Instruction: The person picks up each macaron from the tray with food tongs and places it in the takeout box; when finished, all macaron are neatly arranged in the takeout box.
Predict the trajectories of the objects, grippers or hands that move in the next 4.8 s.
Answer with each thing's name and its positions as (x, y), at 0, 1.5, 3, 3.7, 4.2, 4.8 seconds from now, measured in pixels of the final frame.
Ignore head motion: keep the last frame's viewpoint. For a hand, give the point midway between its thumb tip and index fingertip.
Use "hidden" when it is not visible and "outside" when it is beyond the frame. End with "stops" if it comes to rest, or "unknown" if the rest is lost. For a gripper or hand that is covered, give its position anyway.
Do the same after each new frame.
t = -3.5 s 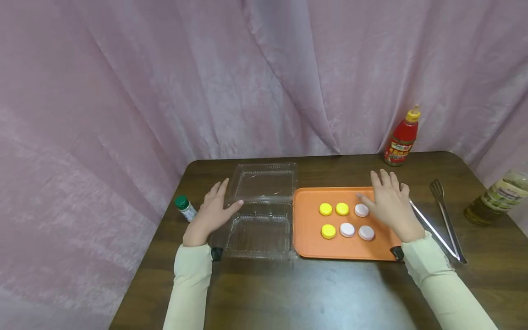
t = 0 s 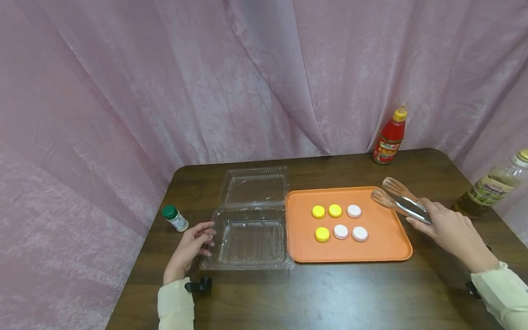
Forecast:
metal food tongs: (425, 214) (397, 221) (372, 204) (339, 202) (312, 203) (287, 208)
pale pink macaron: (354, 211) (354, 211) (324, 198) (293, 199) (268, 204) (247, 213)
right hand: (409, 210) (388, 223) (360, 207) (329, 204) (305, 206) (283, 214)

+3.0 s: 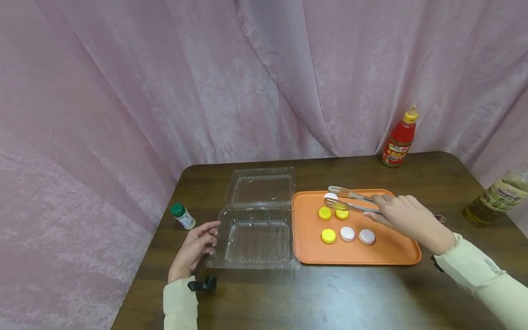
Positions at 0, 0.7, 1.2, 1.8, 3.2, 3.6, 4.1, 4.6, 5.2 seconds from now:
metal food tongs: (380, 206) (345, 203) (318, 204) (293, 208) (278, 218) (280, 218) (296, 214) (320, 210) (353, 211)
pale pink macaron: (331, 199) (299, 200) (274, 204) (253, 213) (244, 228) stops
right hand: (367, 209) (336, 205) (311, 207) (289, 215) (271, 224) (275, 222) (291, 220) (313, 216) (341, 214)

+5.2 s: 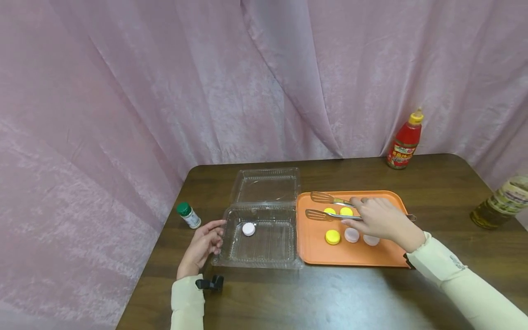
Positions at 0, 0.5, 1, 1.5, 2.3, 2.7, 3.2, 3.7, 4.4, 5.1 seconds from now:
metal food tongs: (357, 212) (378, 215) (387, 217) (389, 219) (385, 210) (377, 204) (360, 203) (338, 198) (311, 204) (301, 216)
yellow macaron: (346, 213) (346, 213) (346, 213) (347, 213) (341, 207) (332, 202) (315, 200) (294, 196) (270, 206) (265, 222)
right hand: (346, 215) (367, 217) (377, 220) (378, 223) (374, 217) (367, 213) (349, 208) (327, 202) (297, 208) (293, 221)

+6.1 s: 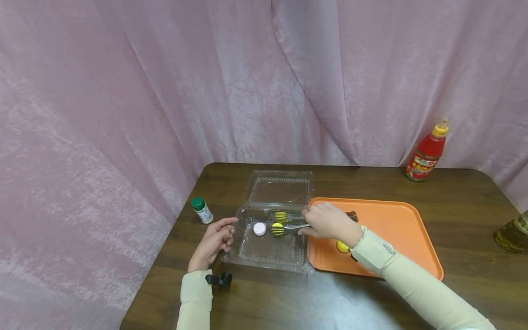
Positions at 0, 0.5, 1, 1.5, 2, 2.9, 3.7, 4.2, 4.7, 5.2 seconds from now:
metal food tongs: (310, 221) (318, 218) (337, 211) (358, 213) (375, 219) (390, 230) (391, 227) (391, 221) (384, 217) (371, 214)
yellow macaron: (343, 221) (343, 221) (343, 221) (343, 221) (343, 221) (343, 221) (344, 220) (340, 214) (331, 212) (318, 210)
right hand: (301, 227) (307, 223) (328, 218) (347, 218) (364, 224) (377, 232) (379, 231) (378, 228) (372, 225) (361, 222)

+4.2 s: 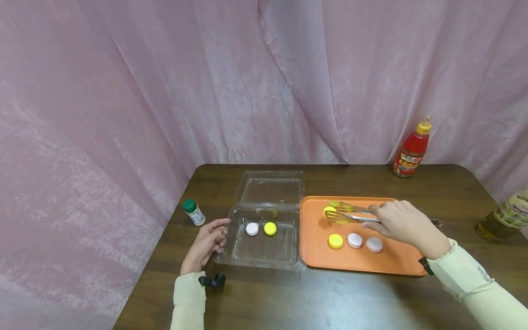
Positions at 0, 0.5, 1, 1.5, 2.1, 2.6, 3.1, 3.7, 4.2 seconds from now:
metal food tongs: (379, 216) (372, 213) (360, 210) (343, 211) (327, 214) (316, 214) (312, 214) (322, 213) (340, 214)
yellow macaron: (330, 212) (322, 210) (309, 208) (294, 212) (288, 220) (286, 225) stops
right hand: (367, 224) (361, 221) (350, 219) (333, 218) (322, 223) (311, 222) (306, 223) (316, 223) (330, 223)

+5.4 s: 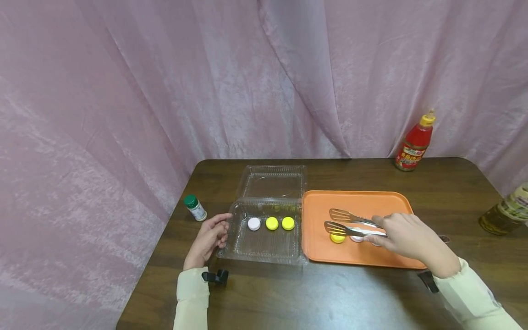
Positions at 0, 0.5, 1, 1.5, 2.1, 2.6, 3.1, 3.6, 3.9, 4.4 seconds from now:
metal food tongs: (383, 229) (387, 237) (386, 237) (385, 228) (374, 212) (353, 210) (322, 212) (299, 223) (289, 228) (284, 232)
yellow macaron: (337, 236) (337, 236) (336, 235) (333, 226) (324, 212) (303, 211) (277, 217) (260, 231) (252, 238) (251, 242)
right hand: (367, 233) (372, 242) (372, 243) (370, 235) (364, 221) (344, 218) (316, 219) (295, 230) (283, 233) (280, 239)

